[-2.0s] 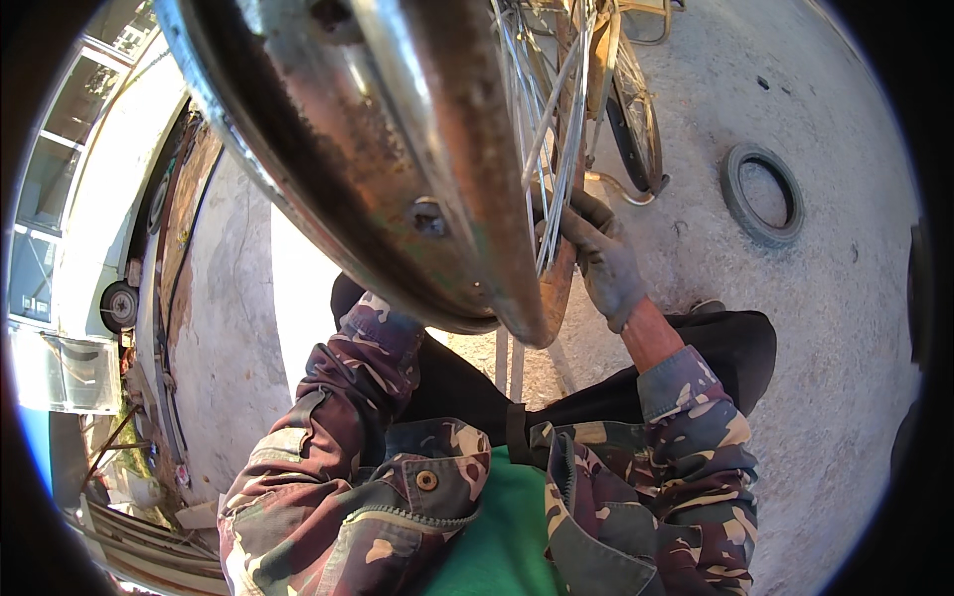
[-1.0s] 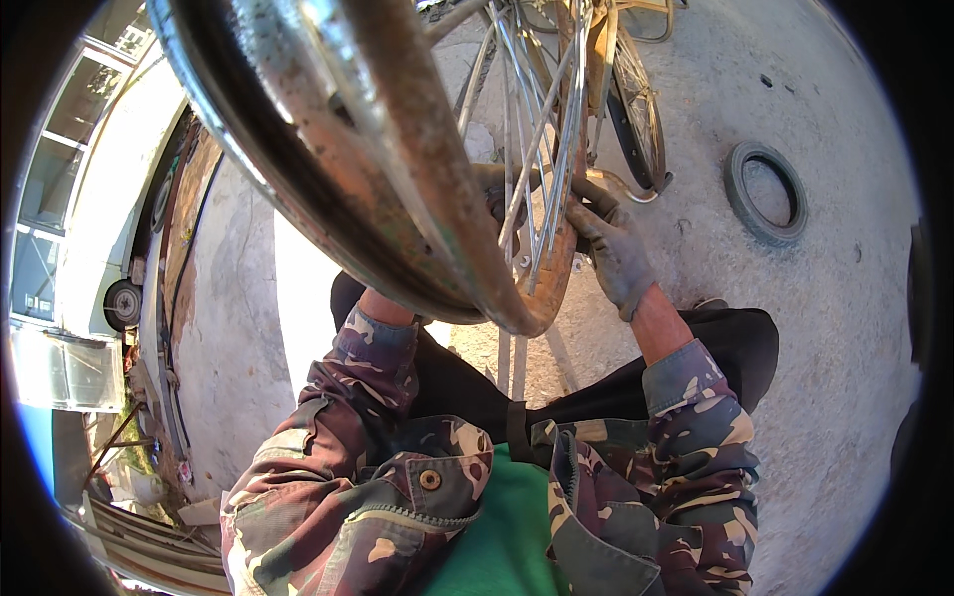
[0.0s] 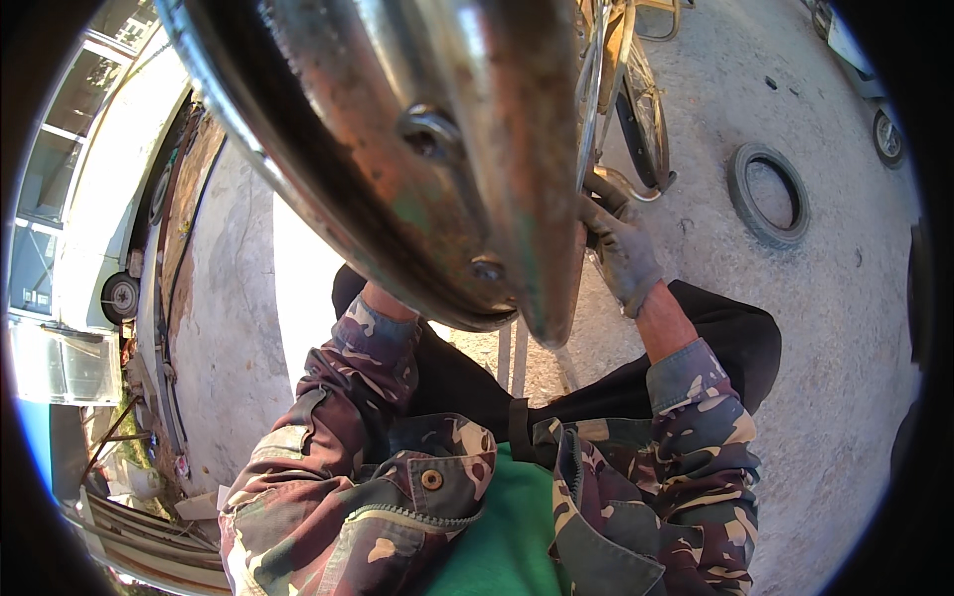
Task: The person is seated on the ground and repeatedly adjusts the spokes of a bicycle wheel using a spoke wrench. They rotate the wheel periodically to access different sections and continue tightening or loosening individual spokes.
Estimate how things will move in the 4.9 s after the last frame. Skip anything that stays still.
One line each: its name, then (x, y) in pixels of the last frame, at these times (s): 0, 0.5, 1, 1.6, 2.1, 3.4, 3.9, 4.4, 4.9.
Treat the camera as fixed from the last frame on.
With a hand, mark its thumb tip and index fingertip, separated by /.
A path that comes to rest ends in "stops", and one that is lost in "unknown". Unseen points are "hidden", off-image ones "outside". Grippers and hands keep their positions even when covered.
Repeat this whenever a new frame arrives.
rusty spoked wheel: (417, 149) (457, 61) (486, 60) (606, 28) (626, 19) (555, 94) (413, 137) (406, 142) (402, 149)
small round metal spoke wrench: hidden (563, 240) hidden hidden hidden hidden hidden hidden (539, 201)
left hand: (544, 238)/(566, 209) (544, 250)/(582, 227) (535, 243)/(550, 213) (564, 205)/(575, 172) (575, 197)/(577, 171) (535, 208)/(546, 190) (566, 199)/(560, 190) (562, 184)/(559, 178) (544, 188)/(554, 175)
right hand: (582, 199)/(578, 177) (575, 207)/(577, 182) (574, 203)/(574, 181) (602, 220)/(588, 202) (616, 232)/(598, 218) (604, 190)/(582, 191) (595, 189)/(576, 198) (595, 201)/(577, 199) (587, 207)/(570, 193)

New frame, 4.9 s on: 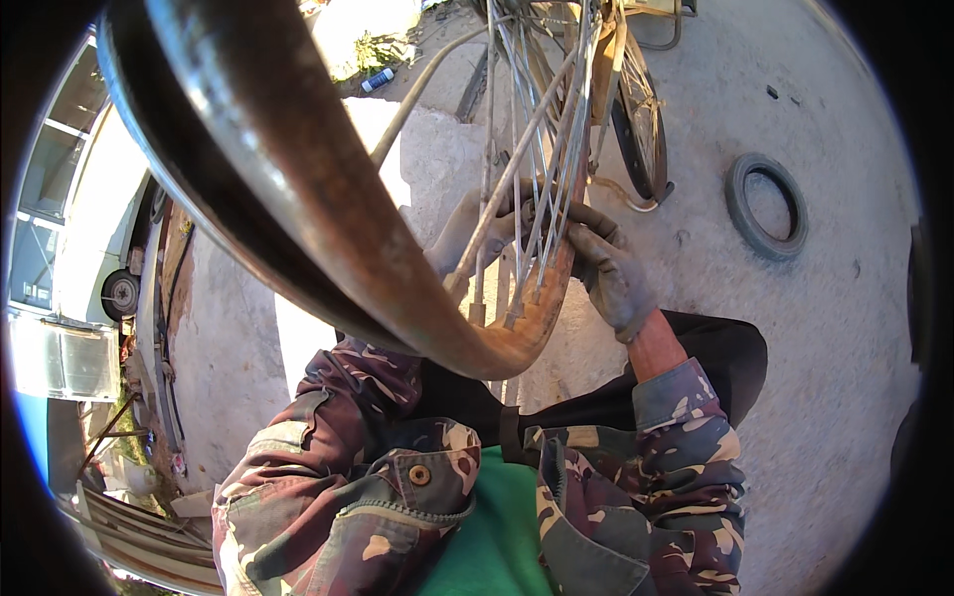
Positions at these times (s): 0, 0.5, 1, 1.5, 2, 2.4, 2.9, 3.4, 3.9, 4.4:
small round metal spoke wrench: (531, 216) (543, 231) (544, 230) (549, 219) (548, 221) (548, 218) (546, 220) (551, 235) (551, 227) (553, 218)
left hand: (535, 204)/(546, 189) (540, 216)/(553, 195) (548, 219)/(565, 202) (533, 244)/(566, 196) (542, 236)/(563, 209) (549, 235)/(560, 213) (553, 233)/(550, 219) (567, 217)/(568, 209) (548, 247)/(579, 226) (563, 234)/(558, 215)

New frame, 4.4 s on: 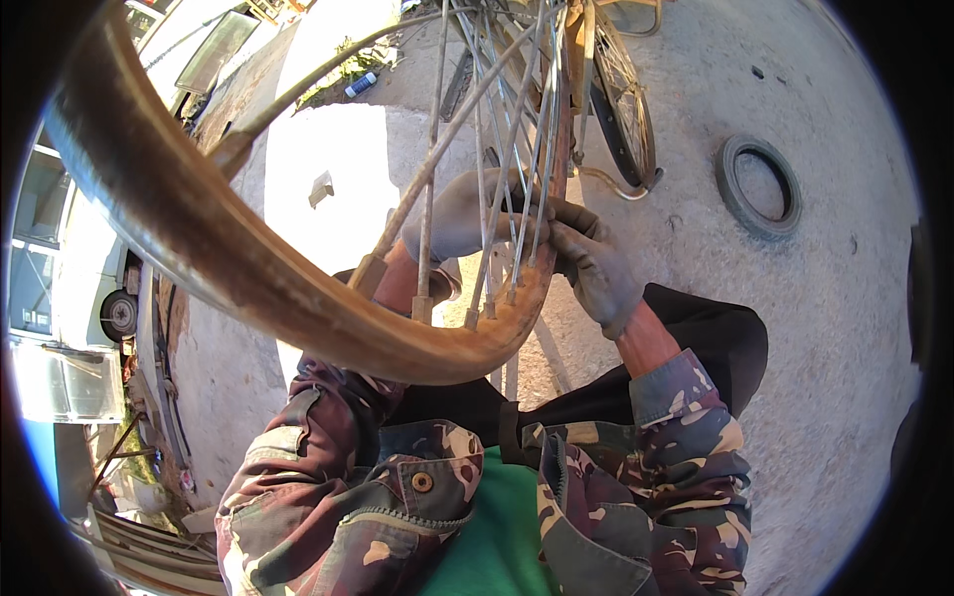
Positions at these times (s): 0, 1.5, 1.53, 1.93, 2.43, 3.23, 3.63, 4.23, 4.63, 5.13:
small round metal spoke wrench: (537, 215) (527, 220) (529, 221) (532, 217) (531, 220) (528, 225) (532, 228) (535, 239) (539, 226) (543, 218)
left hand: (548, 231)/(542, 211) (518, 237)/(558, 225) (514, 238)/(557, 230) (538, 221)/(544, 210) (538, 218)/(537, 201) (528, 217)/(549, 196) (531, 217)/(552, 200) (544, 231)/(571, 223) (550, 255)/(569, 226) (548, 232)/(545, 222)
right hand: (556, 222)/(540, 207) (553, 226)/(536, 208) (553, 229)/(536, 210) (558, 220)/(543, 197) (567, 218)/(547, 194) (563, 217)/(549, 194) (561, 217)/(548, 195) (566, 219)/(549, 193) (561, 216)/(544, 198) (564, 214)/(554, 191)

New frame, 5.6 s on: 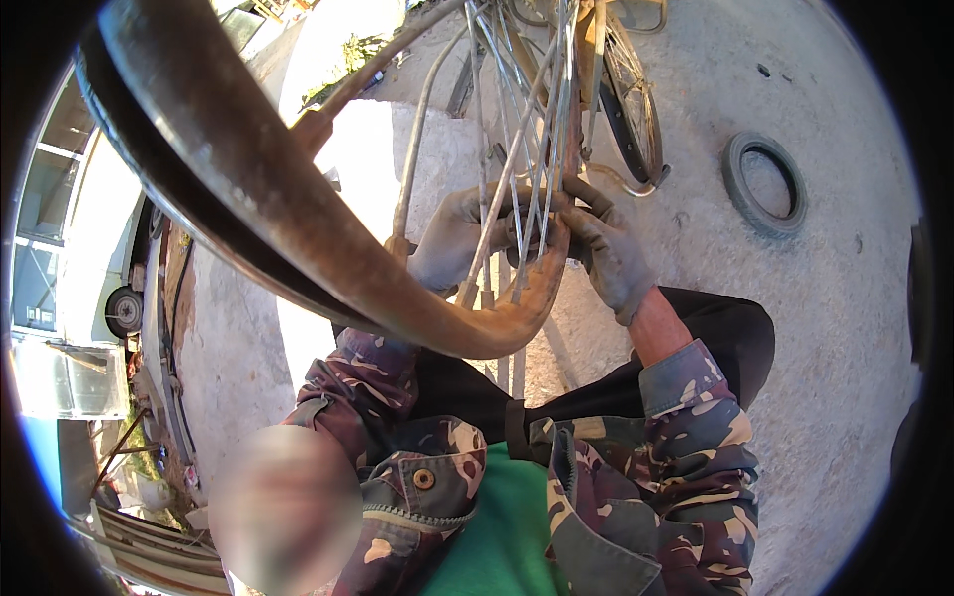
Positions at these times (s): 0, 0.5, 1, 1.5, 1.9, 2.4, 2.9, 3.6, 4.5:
rusty spoked wheel: (380, 161) (383, 163) (381, 158) (362, 167) (390, 160) (379, 156) (382, 156) (391, 161) (383, 154)
left hand: (533, 223)/(549, 197) (552, 230)/(570, 212) (506, 245)/(563, 222) (516, 251)/(530, 220) (553, 233)/(541, 221) (545, 203)/(542, 194) (534, 206)/(542, 191) (543, 211)/(551, 188) (563, 237)/(560, 203)
right hand: (568, 207)/(561, 181) (571, 205)/(561, 183) (565, 208)/(550, 192) (553, 203)/(537, 185) (568, 203)/(562, 177) (571, 204)/(558, 182) stops

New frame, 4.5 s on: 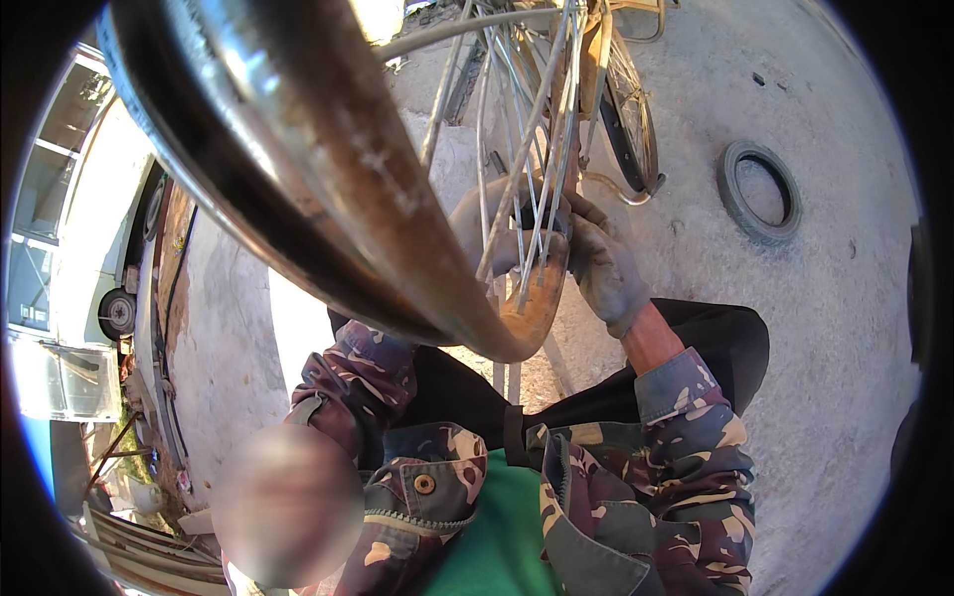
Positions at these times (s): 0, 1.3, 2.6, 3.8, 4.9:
left hand: (563, 246)/(560, 213) (565, 242)/(552, 230) (537, 203)/(539, 202) (522, 217)/(543, 204) (540, 226)/(555, 207)

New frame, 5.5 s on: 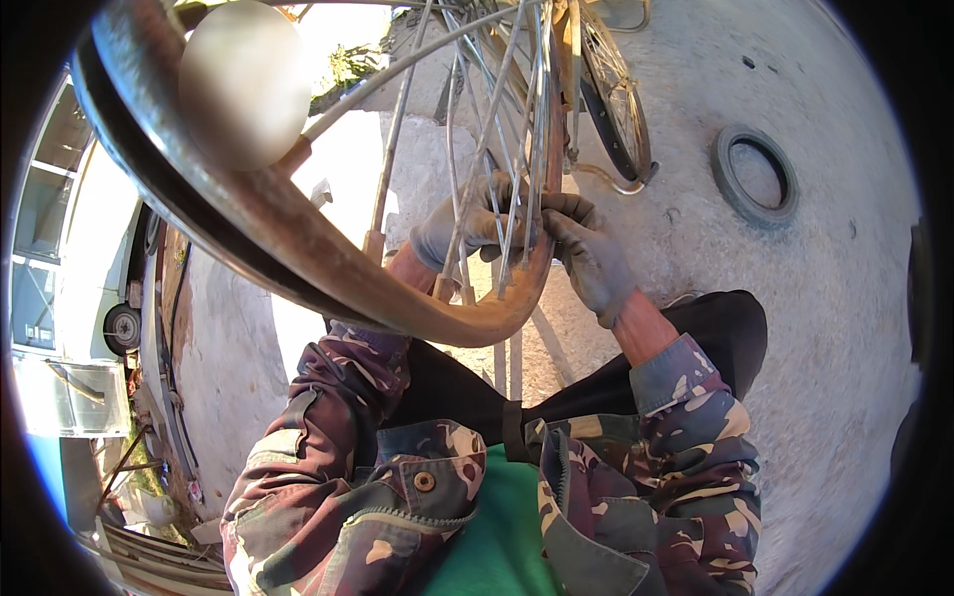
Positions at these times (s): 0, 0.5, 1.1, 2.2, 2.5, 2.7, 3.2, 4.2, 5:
small round metal spoke wrench: (526, 216) (530, 204) (531, 188) (526, 209) (523, 201) (517, 217) (522, 218) (522, 222) (530, 221)
left hand: (518, 233)/(531, 224) (551, 210)/(555, 200) (550, 194)/(552, 183) (533, 192)/(530, 203) (518, 196)/(511, 202) (507, 213)/(512, 220) (525, 219)/(543, 200) (532, 240)/(549, 210) (519, 231)/(525, 212)
right hand: (548, 211)/(540, 201) (557, 205)/(541, 199) (561, 205)/(543, 195) (574, 203)/(545, 190) (573, 203)/(544, 191) (572, 203)/(544, 191) (571, 201)/(543, 191) (569, 206)/(541, 200) (551, 225)/(539, 196)

